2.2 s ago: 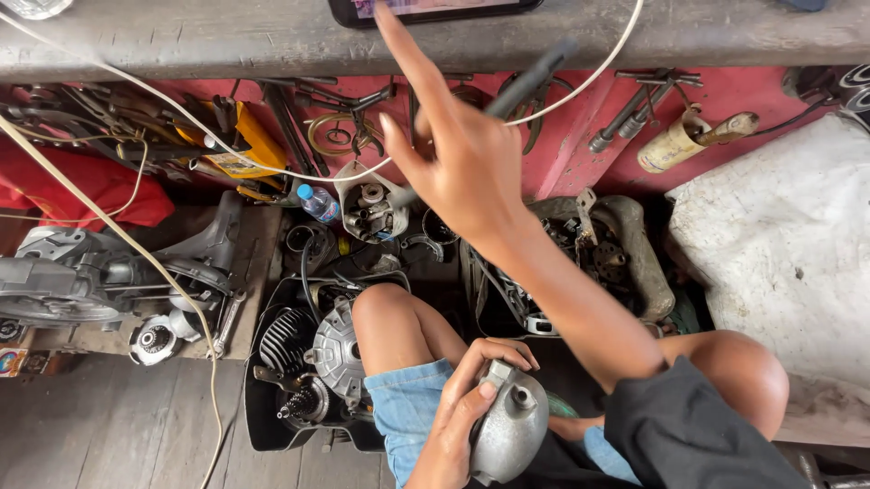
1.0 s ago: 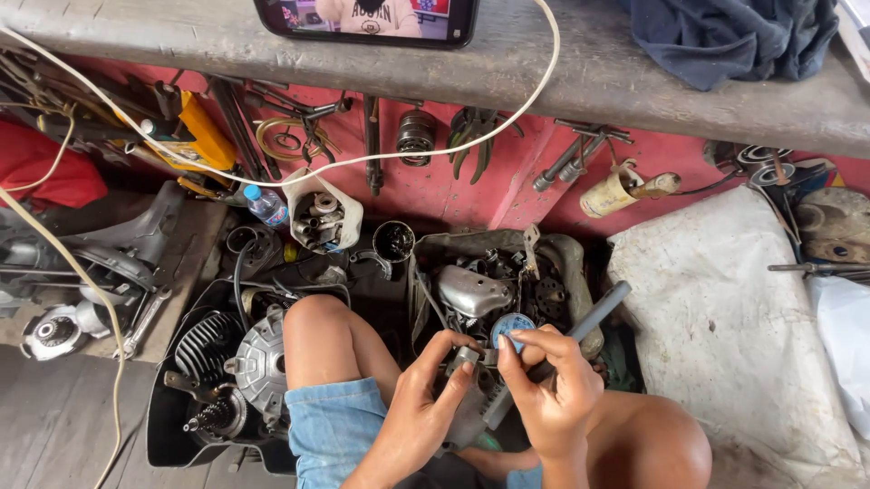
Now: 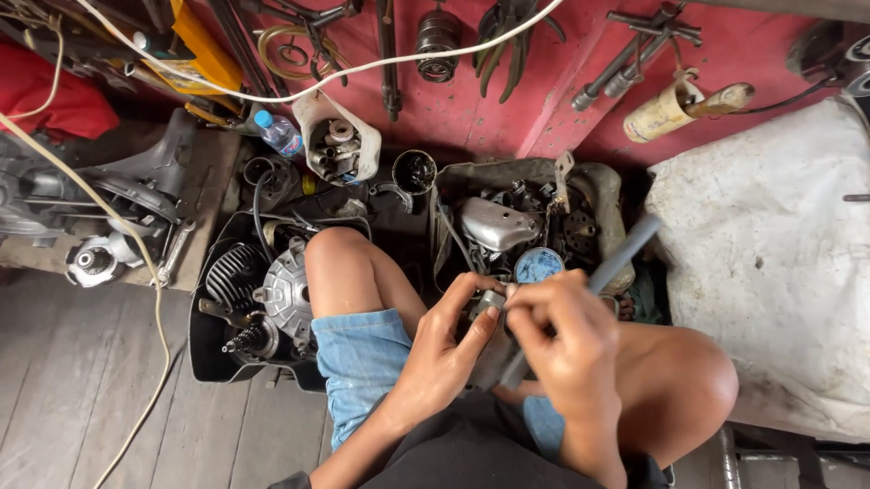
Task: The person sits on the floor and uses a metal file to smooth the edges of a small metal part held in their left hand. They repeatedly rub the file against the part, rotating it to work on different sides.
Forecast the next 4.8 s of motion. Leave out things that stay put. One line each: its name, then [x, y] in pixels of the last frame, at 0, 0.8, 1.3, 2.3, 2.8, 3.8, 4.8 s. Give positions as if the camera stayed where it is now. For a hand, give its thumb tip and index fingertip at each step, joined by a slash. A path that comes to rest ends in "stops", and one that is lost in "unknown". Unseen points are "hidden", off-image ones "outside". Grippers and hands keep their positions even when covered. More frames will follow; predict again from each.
dome-shaped silver metal cover: [492, 340] [489, 337] [488, 318] [491, 316] [494, 337] [492, 337] [479, 342]
long gray file-like wire brush: [582, 299] [567, 300] [540, 316] [544, 312] [579, 304] [575, 298] [569, 307]
right hand: [512, 302]/[514, 306] [505, 296]/[511, 322] [476, 319]/[482, 341] [482, 315]/[486, 337] [528, 283]/[533, 297] stops

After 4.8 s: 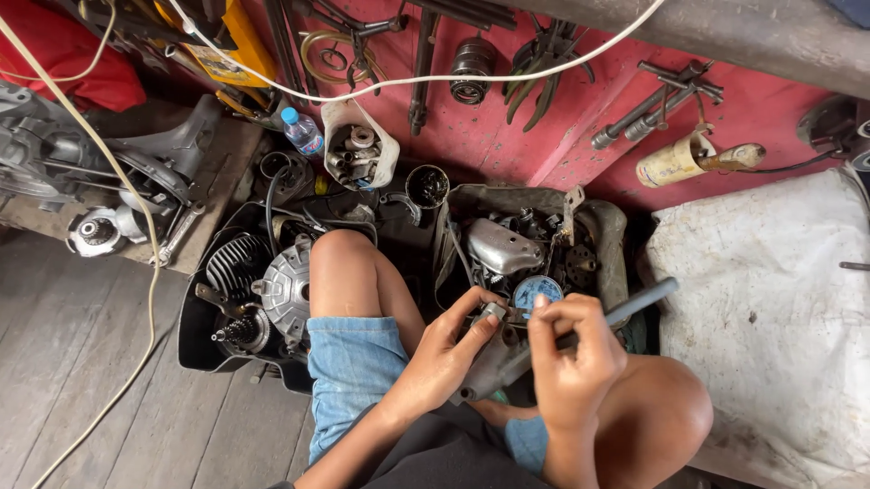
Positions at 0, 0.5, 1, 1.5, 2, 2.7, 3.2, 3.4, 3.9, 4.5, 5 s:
dome-shaped silver metal cover: [487, 356] [481, 361] [484, 352] [475, 350] [479, 348] [476, 320] [472, 326] [468, 321] [462, 321] [450, 332] [464, 324]
long gray file-like wire brush: [582, 331] [553, 340] [580, 325] [537, 339] [579, 327] [557, 336] [573, 335] [566, 332] [565, 344] [573, 336] [584, 365]
left hand: [495, 317]/[505, 315] [495, 315]/[512, 314] [485, 308]/[507, 312] [495, 318]/[510, 305] [493, 318]/[511, 309] [469, 303]/[475, 276] [460, 311]/[465, 281] [452, 306]/[460, 277] [427, 277]/[464, 259] [430, 353]/[416, 282] [438, 330]/[436, 270]
right hand: [538, 301]/[546, 315] [497, 324]/[502, 348] [540, 297]/[554, 307] [496, 318]/[498, 346] [549, 296]/[546, 323] [516, 314]/[516, 345] [546, 308]/[543, 337] [540, 305]/[539, 336] [540, 322]/[539, 353] [574, 314]/[581, 341] [547, 366]/[553, 395]

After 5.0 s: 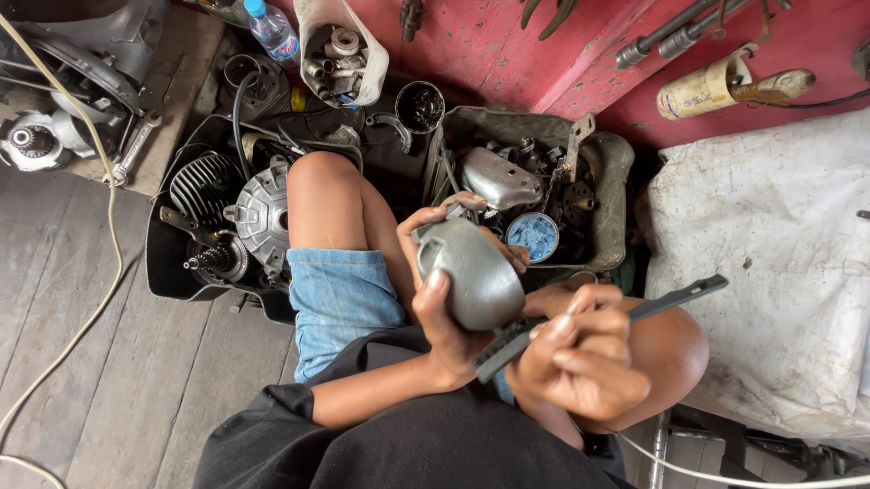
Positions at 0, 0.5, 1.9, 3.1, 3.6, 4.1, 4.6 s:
dome-shaped silver metal cover: [470, 274] [477, 266] [504, 292] [483, 299] [452, 292] [446, 270] [462, 263]
long gray file-like wire brush: [601, 323] [601, 319] [599, 314] [609, 296] [547, 289] [562, 273] [605, 273]
left hand: [442, 282]/[440, 211] [435, 263]/[448, 205] [497, 290]/[513, 244] [499, 308]/[511, 274] [462, 298]/[477, 270] [461, 282]/[474, 254] [475, 281]/[491, 255]
right hand: [557, 322]/[564, 354] [580, 310]/[582, 341] [584, 296]/[595, 324] [577, 279]/[586, 308] [485, 305]/[501, 335] [420, 349]/[458, 312] [444, 313]/[476, 276]

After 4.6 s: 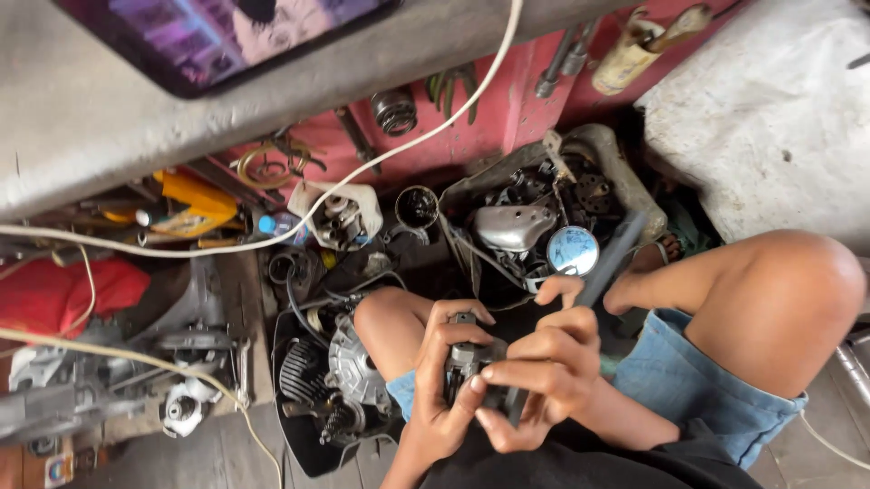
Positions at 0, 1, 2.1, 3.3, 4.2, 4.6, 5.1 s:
dome-shaped silver metal cover: [472, 364] [552, 378] [543, 385] [529, 393] [531, 385] [529, 384] [525, 376]
long gray file-like wire brush: [582, 310] [655, 328] [637, 324] [622, 313] [633, 347] [629, 319] [600, 346]
left hand: [487, 376]/[492, 342] [566, 380]/[562, 351] [553, 386]/[555, 354] [521, 372]/[539, 349] [511, 349]/[539, 337] [511, 343]/[539, 335] [505, 337]/[535, 333]
right hand: [481, 409]/[485, 372] [556, 385]/[636, 341] [558, 408]/[658, 393] [537, 405]/[586, 386] [529, 440]/[551, 430] [533, 396]/[558, 392] [513, 441]/[539, 441]

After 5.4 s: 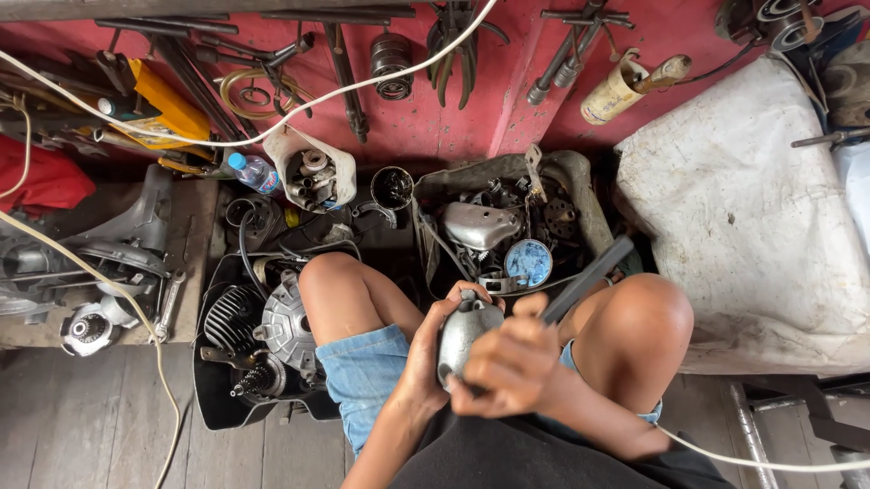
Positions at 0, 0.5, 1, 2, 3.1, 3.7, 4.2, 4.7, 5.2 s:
dome-shaped silver metal cover: [468, 340] [469, 330] [467, 326] [467, 330] [477, 346] [482, 355] stops
long gray file-like wire brush: [555, 312] [547, 306] [541, 315] [524, 314] [550, 317] [566, 321] [574, 334] [565, 337] [572, 316]
left hand: [453, 300]/[484, 301] [453, 296]/[480, 297] [439, 296]/[469, 296] [442, 300]/[467, 304] [457, 305]/[487, 307] [468, 312]/[497, 316] [477, 313]/[508, 318] stops
right hand: [452, 372]/[472, 378] [449, 360]/[469, 367] [447, 366]/[462, 371] [446, 378]/[459, 374] [464, 384]/[483, 373] [477, 380]/[497, 373] [476, 394]/[499, 392] [470, 419]/[490, 406] [477, 387]/[495, 372]

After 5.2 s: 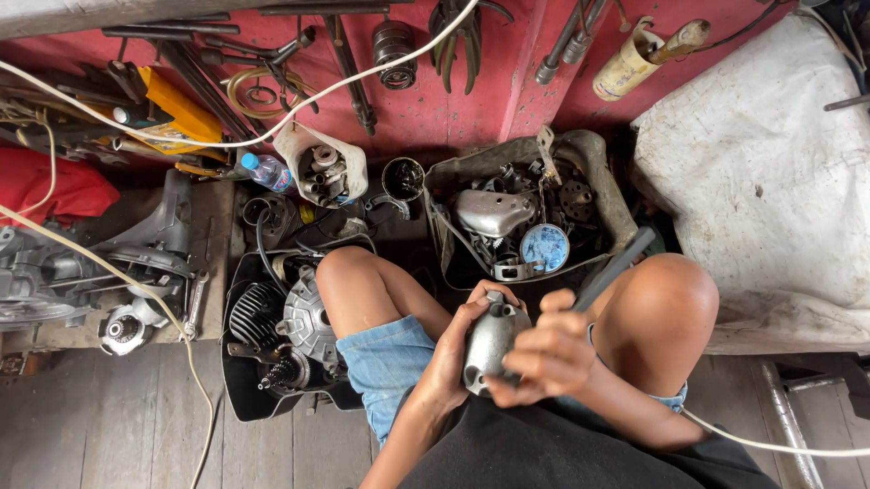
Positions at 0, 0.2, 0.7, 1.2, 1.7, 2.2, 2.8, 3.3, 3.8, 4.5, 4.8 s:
dome-shaped silver metal cover: [493, 346] [494, 345] [490, 343] [485, 340] [489, 343] [488, 351] [489, 352] [490, 348] [486, 349] [485, 341] [478, 334]
long gray file-like wire brush: [582, 302] [559, 328] [565, 301] [545, 315] [562, 305] [561, 284] [563, 282] [530, 308] [533, 275] [550, 270] [546, 277]
left hand: [480, 303]/[513, 305] [482, 303]/[515, 306] [480, 301]/[510, 307] [480, 301]/[507, 305] [479, 303]/[506, 307] [484, 305]/[513, 305] [484, 306]/[512, 313] [498, 306]/[529, 308] [499, 334]/[512, 298] [472, 293]/[503, 293] [470, 289]/[495, 290]
right hand: [488, 379]/[506, 362] [468, 407]/[483, 398] [477, 374]/[490, 364] [466, 421]/[469, 370] [481, 388]/[478, 358] [480, 361]/[473, 332] [477, 366]/[471, 342] [472, 393]/[461, 366] [465, 361]/[454, 330] [472, 342]/[462, 312] [469, 352]/[461, 315]

